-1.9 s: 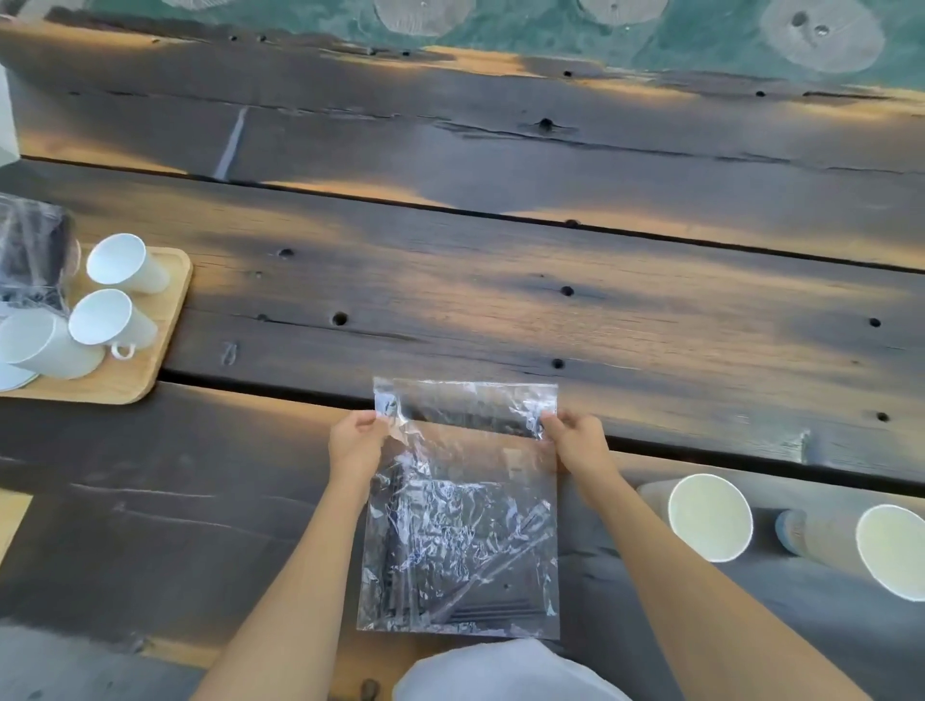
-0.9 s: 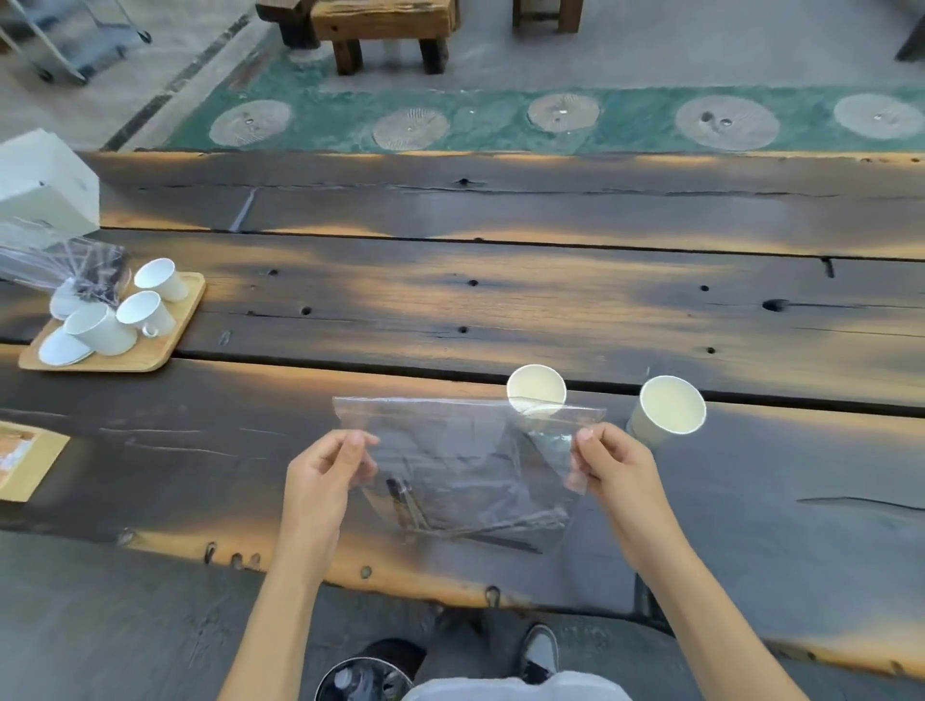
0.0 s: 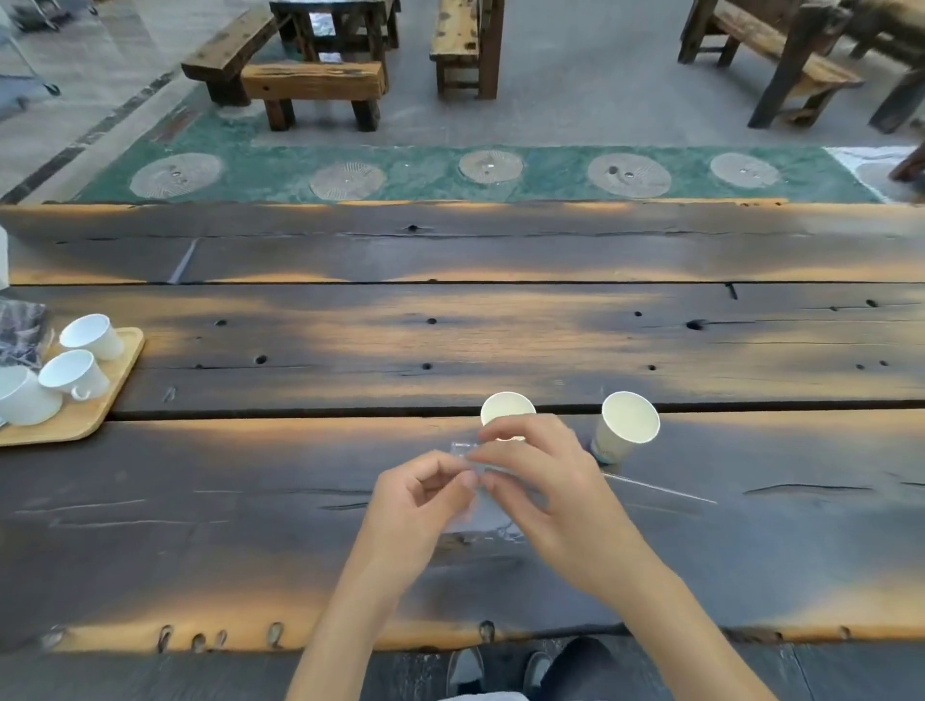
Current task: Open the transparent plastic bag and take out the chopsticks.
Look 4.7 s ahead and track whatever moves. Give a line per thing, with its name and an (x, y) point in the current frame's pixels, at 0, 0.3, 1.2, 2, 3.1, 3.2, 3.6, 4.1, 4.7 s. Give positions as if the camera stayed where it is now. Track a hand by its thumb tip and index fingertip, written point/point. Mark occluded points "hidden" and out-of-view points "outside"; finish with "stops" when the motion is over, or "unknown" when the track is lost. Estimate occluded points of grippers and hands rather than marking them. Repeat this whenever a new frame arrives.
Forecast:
transparent plastic bag: (488, 517) (481, 538) (490, 560) (474, 508) (466, 508) (462, 509) (454, 512) (485, 442) (477, 362)
bunch of black chopsticks: hidden hidden hidden hidden hidden hidden hidden (425, 501) (365, 375)
left hand: (479, 470)/(488, 483) (470, 475)/(485, 486) (468, 475)/(470, 466) (354, 444)/(374, 451) (427, 446)/(428, 435) (434, 438)/(435, 441) (439, 430)/(443, 429) (303, 420)/(289, 394) (417, 453)/(426, 443)
right hand: (488, 469)/(473, 456) (456, 481)/(458, 458) (459, 469)/(457, 474) (577, 474)/(570, 501) (548, 454)/(542, 490) (543, 453)/(539, 491) (537, 452)/(533, 489) (576, 391)/(561, 428) (665, 354)/(639, 367)

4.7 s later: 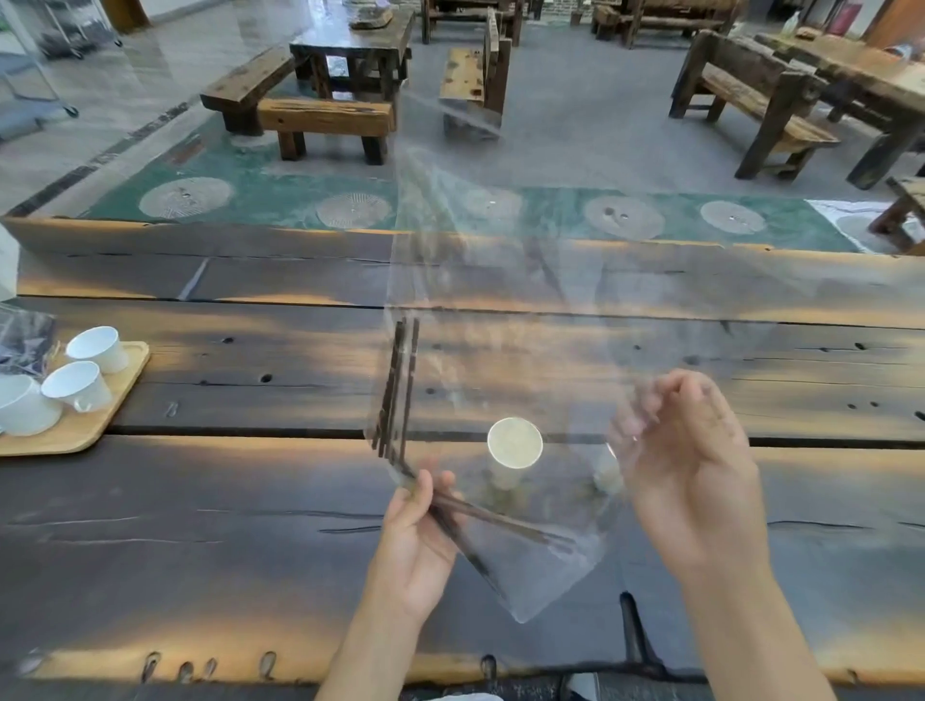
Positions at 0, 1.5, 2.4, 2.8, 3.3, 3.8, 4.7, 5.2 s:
transparent plastic bag: (499, 383) (509, 475) (467, 469) (497, 454) (555, 485) (580, 545) (547, 595) (552, 590)
bunch of black chopsticks: (395, 390) (392, 422) (395, 425) (396, 409) (429, 465) (465, 498) (435, 553) (437, 566)
bunch of gray wrapped chopsticks: (499, 520) (421, 550) (416, 543) (434, 541) (456, 565) (483, 594) (472, 612) (496, 591)
left hand: (432, 473)/(440, 463) (359, 479)/(362, 472) (362, 477)/(363, 469) (368, 473)/(370, 457) (388, 479)/(399, 469) (427, 490)/(442, 490) (425, 554)/(418, 525) (423, 537)/(422, 525)
right hand: (685, 379)/(660, 391) (628, 375)/(621, 378) (596, 405)/(612, 418) (613, 383)/(613, 390) (598, 449)/(558, 432) (494, 481)/(484, 469) (436, 585)/(437, 557) (445, 564)/(447, 547)

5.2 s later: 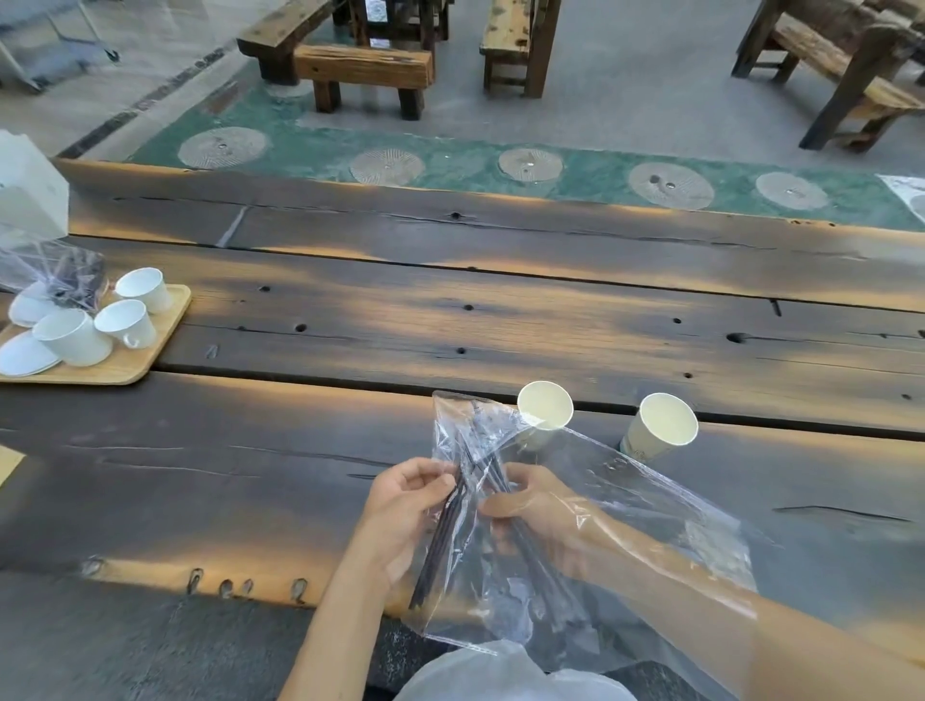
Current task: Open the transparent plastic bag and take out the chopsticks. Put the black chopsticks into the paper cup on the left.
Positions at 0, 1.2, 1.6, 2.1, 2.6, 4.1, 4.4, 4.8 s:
transparent plastic bag: (578, 546) (564, 532) (529, 499) (339, 445) (299, 443) (289, 462) stops
bunch of black chopsticks: (465, 513) (507, 503) (523, 478) (554, 378) (484, 476) (468, 489) stops
bunch of gray wrapped chopsticks: (523, 542) (528, 515) (533, 489) (550, 360) (481, 454) stops
left hand: (454, 486)/(452, 474) (425, 470)/(432, 474) (384, 454)/(401, 473) (268, 496)/(278, 491) (272, 506)/(272, 507) (423, 497)/(418, 501) (443, 481)/(439, 497) (467, 503)/(455, 498)
right hand: (474, 512)/(476, 497) (494, 443)/(493, 460) (493, 455)/(494, 464) (534, 353)/(533, 360) (468, 469)/(466, 465) (554, 496)/(549, 489) (541, 494)/(539, 486) (495, 493)/(506, 498)

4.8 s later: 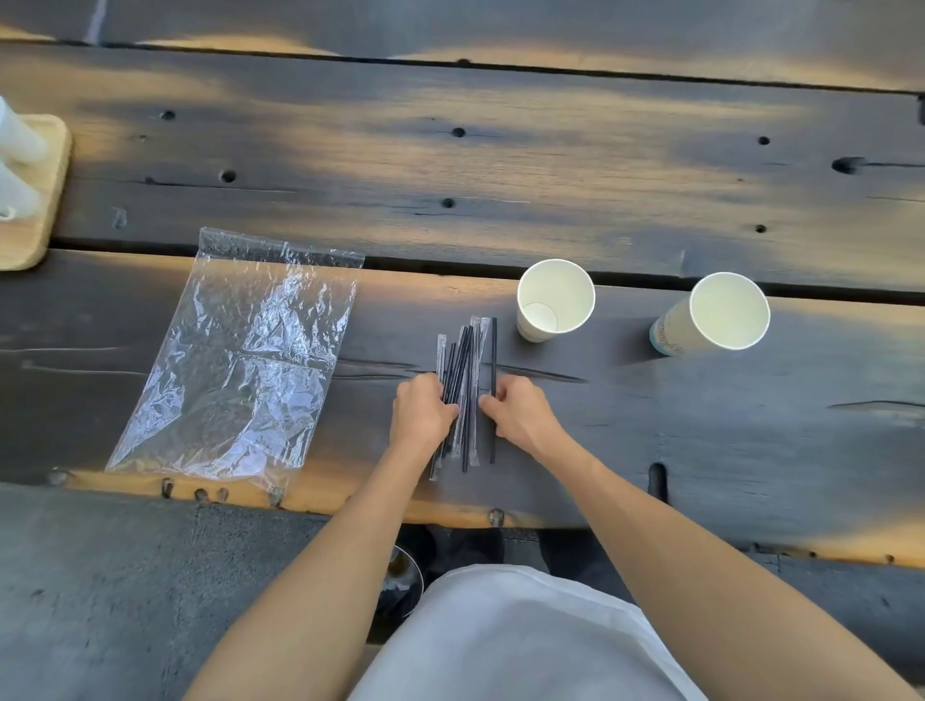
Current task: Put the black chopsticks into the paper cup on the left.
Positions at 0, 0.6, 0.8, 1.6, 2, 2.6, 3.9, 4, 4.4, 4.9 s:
bunch of black chopsticks: (458, 396) (446, 388) (454, 389) (453, 388) (451, 392) (468, 425) (639, 280) (647, 270) (582, 297) (577, 288)
left hand: (455, 407)/(440, 405) (438, 398)/(436, 406) (448, 407)/(442, 413) (449, 390)/(465, 398) (456, 394)/(476, 398) (481, 425)/(490, 448) (440, 399)/(454, 410) (432, 405)/(446, 411) (432, 407)/(445, 413) (424, 395)/(421, 379)
right hand: (487, 399)/(500, 409) (477, 399)/(480, 402) (479, 402)/(485, 404) (455, 399)/(464, 405) (466, 351)/(467, 363) (486, 315)/(469, 352) (650, 265)/(650, 272) (657, 255)/(654, 261) (607, 267)/(601, 274) (526, 381)/(512, 376)

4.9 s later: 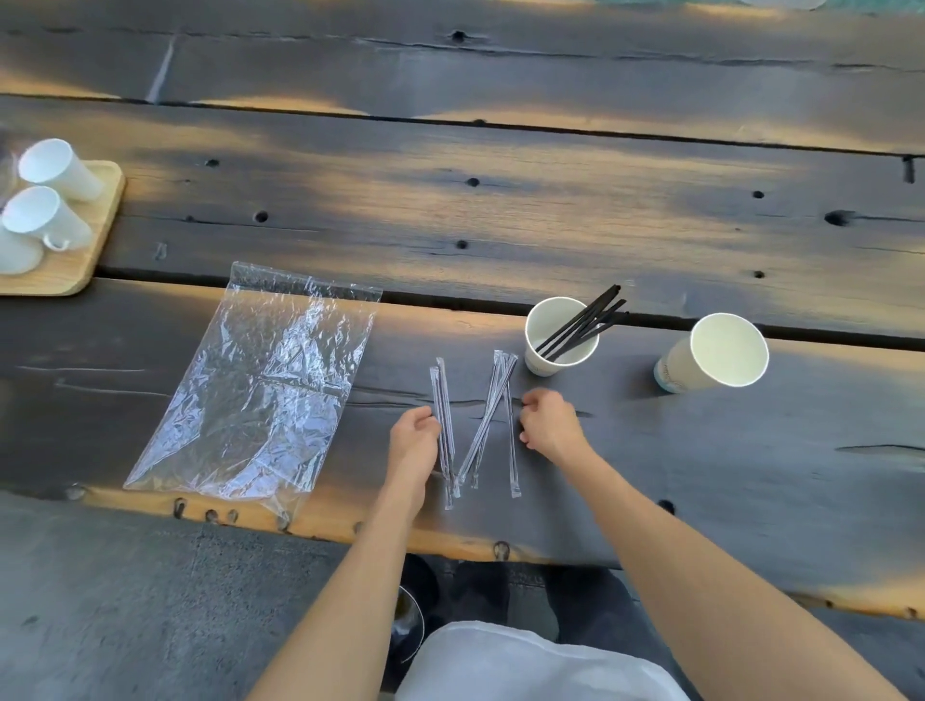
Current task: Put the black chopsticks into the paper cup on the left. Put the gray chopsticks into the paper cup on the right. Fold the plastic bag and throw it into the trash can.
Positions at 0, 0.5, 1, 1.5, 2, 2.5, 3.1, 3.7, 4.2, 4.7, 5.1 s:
transparent plastic bag: (266, 387) (266, 387) (266, 387) (266, 387) (266, 387) (266, 387) (275, 395) (380, 380) (389, 385) (400, 370) (405, 383)
bunch of gray wrapped chopsticks: (477, 426) (472, 430) (491, 443) (755, 388) (792, 359) (755, 338) stops
left hand: (434, 423)/(431, 408) (450, 428)/(471, 415) (465, 431)/(459, 427) (548, 456)/(507, 375) (543, 460)/(511, 377) (519, 436)/(494, 379) (337, 449)/(305, 434) (392, 459)/(386, 400) (383, 457)/(380, 400) (337, 507)/(344, 504) (343, 522)/(348, 523)
right hand: (533, 413)/(519, 408) (461, 411)/(471, 414) (487, 416)/(489, 428) (771, 373)/(770, 371) (800, 346)/(795, 348) (764, 315)/(802, 280) (459, 454)/(450, 443) (526, 456)/(524, 441) (507, 460)/(506, 471) (496, 459)/(498, 469) (508, 472)/(512, 482)

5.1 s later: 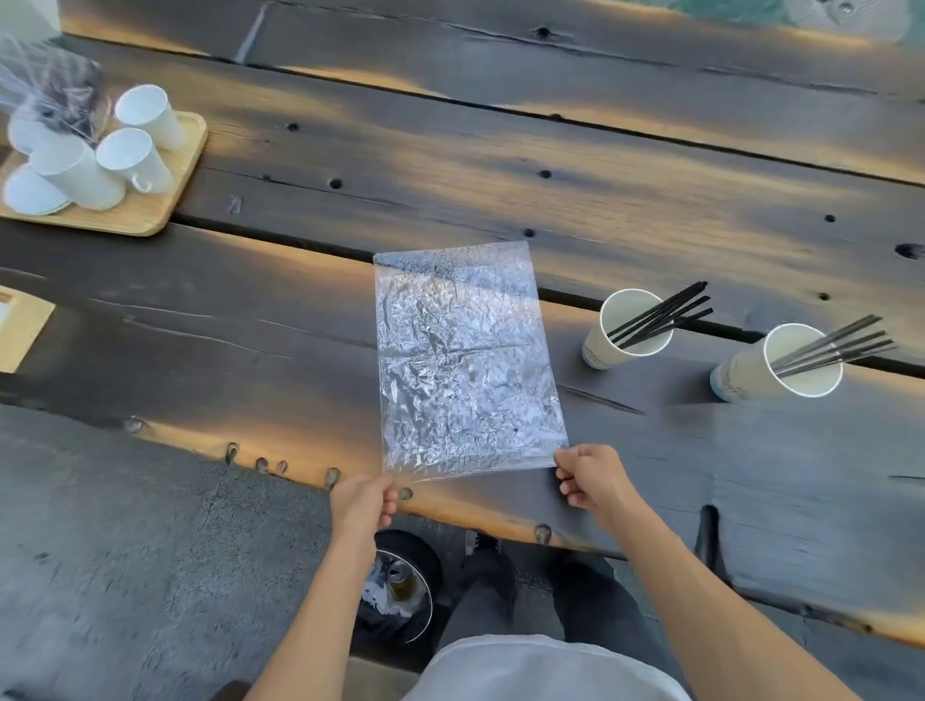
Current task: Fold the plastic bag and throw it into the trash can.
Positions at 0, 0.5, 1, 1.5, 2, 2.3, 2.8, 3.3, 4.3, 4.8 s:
transparent plastic bag: (465, 358) (470, 366) (473, 363) (470, 356) (473, 386) (470, 412) (477, 414) (472, 417) stops
left hand: (390, 487)/(393, 488) (400, 400)/(395, 388) (392, 329)/(373, 319) (390, 345)/(400, 339) (381, 357)/(384, 354) (376, 389)/(362, 367) (391, 457)/(366, 429) (390, 461)/(373, 443) (379, 454)/(386, 451) (371, 443)/(379, 445)
right hand: (559, 458)/(564, 467) (574, 418)/(566, 420) (548, 346)/(540, 318) (548, 307)/(569, 291) (578, 296)/(539, 329) (561, 365)/(552, 365) (567, 432)/(578, 410) (566, 452)/(570, 435) (565, 447)/(563, 454) (555, 457)/(558, 467)

